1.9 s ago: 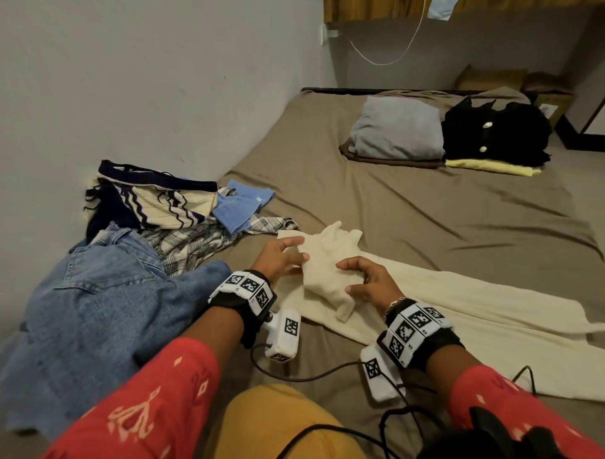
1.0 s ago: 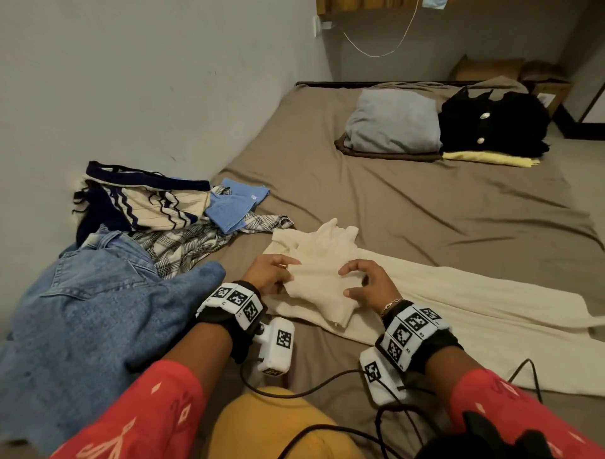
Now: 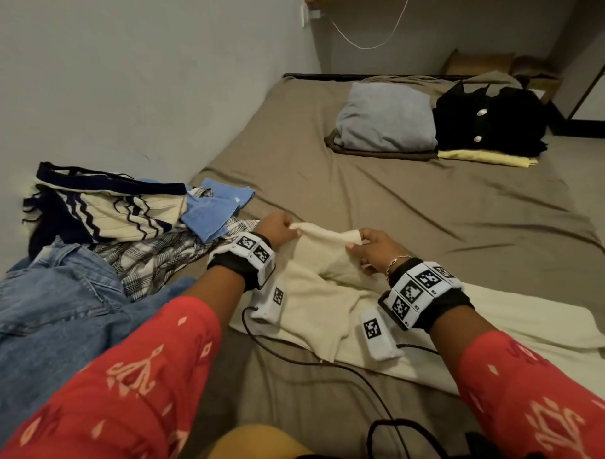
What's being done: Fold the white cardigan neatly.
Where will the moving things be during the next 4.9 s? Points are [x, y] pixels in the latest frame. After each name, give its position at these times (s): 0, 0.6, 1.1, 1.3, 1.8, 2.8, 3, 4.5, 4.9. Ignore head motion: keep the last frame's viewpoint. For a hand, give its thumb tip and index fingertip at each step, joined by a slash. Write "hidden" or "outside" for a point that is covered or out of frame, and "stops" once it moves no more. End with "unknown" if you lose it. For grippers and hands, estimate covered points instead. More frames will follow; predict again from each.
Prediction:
white cardigan: [369, 303] [424, 303] [445, 314] [440, 317] [400, 322] [408, 320] [419, 323] [358, 311] [403, 314]
left hand: [299, 230]/[292, 231] [288, 281]/[291, 276] [273, 273]/[279, 266] [279, 279]/[282, 277] [396, 301]/[391, 282] [561, 410]/[493, 324] outside/[521, 326] [418, 323]/[420, 298] [469, 354]/[464, 327]
right hand: [346, 241]/[347, 239] [341, 293]/[339, 270] [364, 295]/[346, 290] [378, 309]/[363, 293] outside [567, 343]/[569, 342] outside [496, 329]/[507, 356] [548, 347]/[544, 332]

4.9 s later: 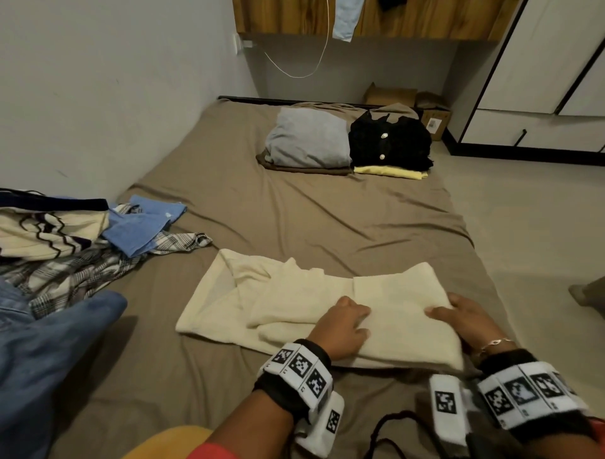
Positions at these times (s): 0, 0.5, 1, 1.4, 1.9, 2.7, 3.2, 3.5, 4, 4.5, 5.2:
white cardigan: [321, 305] [290, 305] [265, 300] [260, 300] [262, 297] [346, 325] [352, 326] [353, 327] [343, 322] [359, 323] [361, 331]
left hand: [370, 329]/[369, 309] [238, 255]/[248, 254] [222, 294]/[224, 273] [207, 303]/[218, 278] [236, 272]/[239, 288] [286, 294]/[288, 308] [297, 310]/[298, 314] [291, 296]/[292, 309] [283, 299]/[281, 309] [320, 329]/[316, 339] [302, 348]/[305, 358]
right hand: [426, 315]/[425, 305] [315, 260]/[323, 235] [321, 300]/[314, 293] [314, 306]/[321, 301] [281, 300]/[283, 282] [418, 335]/[410, 335] [406, 334]/[411, 336] [414, 319]/[421, 323] [375, 277]/[388, 284] [391, 316]/[407, 325] [413, 333]/[429, 340]

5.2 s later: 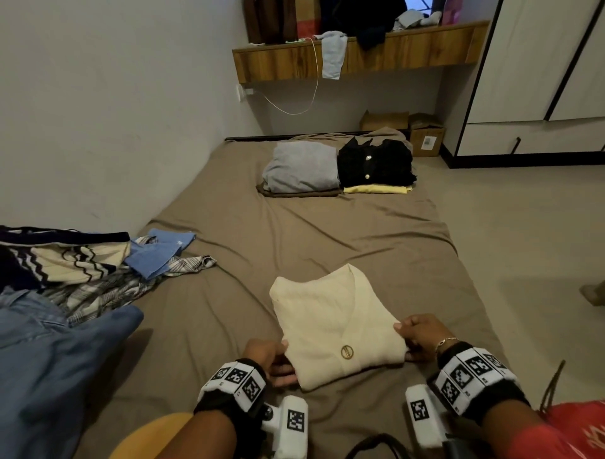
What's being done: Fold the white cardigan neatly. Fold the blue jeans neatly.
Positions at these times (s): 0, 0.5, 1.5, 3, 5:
white cardigan: [337, 326] [335, 325] [327, 235] [370, 157] [370, 157]
left hand: [291, 347]/[292, 355] [312, 339]/[311, 333] [291, 244]/[298, 216] [307, 215]/[313, 208] outside/[2, 257]
right hand: [392, 330]/[405, 334] [367, 300]/[370, 324] [354, 231]/[343, 219] [389, 213]/[390, 211] unknown

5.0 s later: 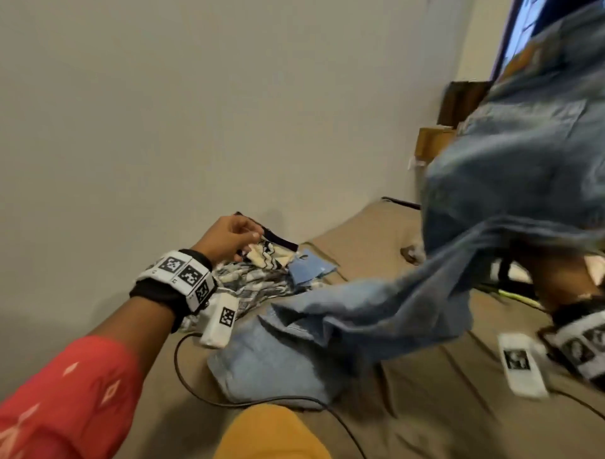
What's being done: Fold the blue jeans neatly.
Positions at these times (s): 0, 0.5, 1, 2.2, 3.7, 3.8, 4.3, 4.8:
blue jeans: hidden [380, 359] [370, 346] [357, 330] [472, 437] [480, 448] outside outside
left hand: [257, 236]/[263, 237] [269, 318]/[271, 305] [262, 269]/[266, 265] [494, 392]/[469, 345] [436, 389]/[432, 338] [471, 398]/[464, 344] [512, 354]/[498, 345] [514, 339]/[508, 335]

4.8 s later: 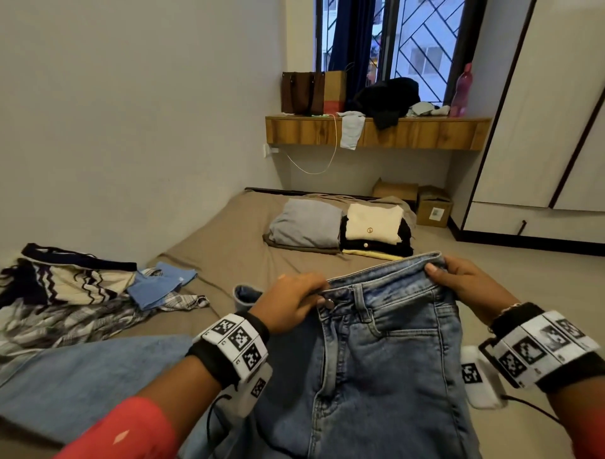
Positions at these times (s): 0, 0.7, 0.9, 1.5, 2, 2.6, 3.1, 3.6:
blue jeans: [350, 393] [329, 372] [339, 309] [283, 44] [327, 238] [322, 315] [353, 359] [339, 332]
left hand: [322, 297]/[321, 294] [327, 253]/[325, 226] [279, 198]/[249, 157] outside [216, 123]/[222, 116] [273, 201]/[271, 193] [380, 292]/[360, 253] [331, 230]/[337, 226]
right hand: [413, 260]/[412, 265] [320, 265]/[317, 255] [341, 160]/[343, 164] outside [320, 103]/[322, 98] [382, 250]/[350, 209] [362, 257]/[359, 246] [359, 253]/[337, 179]

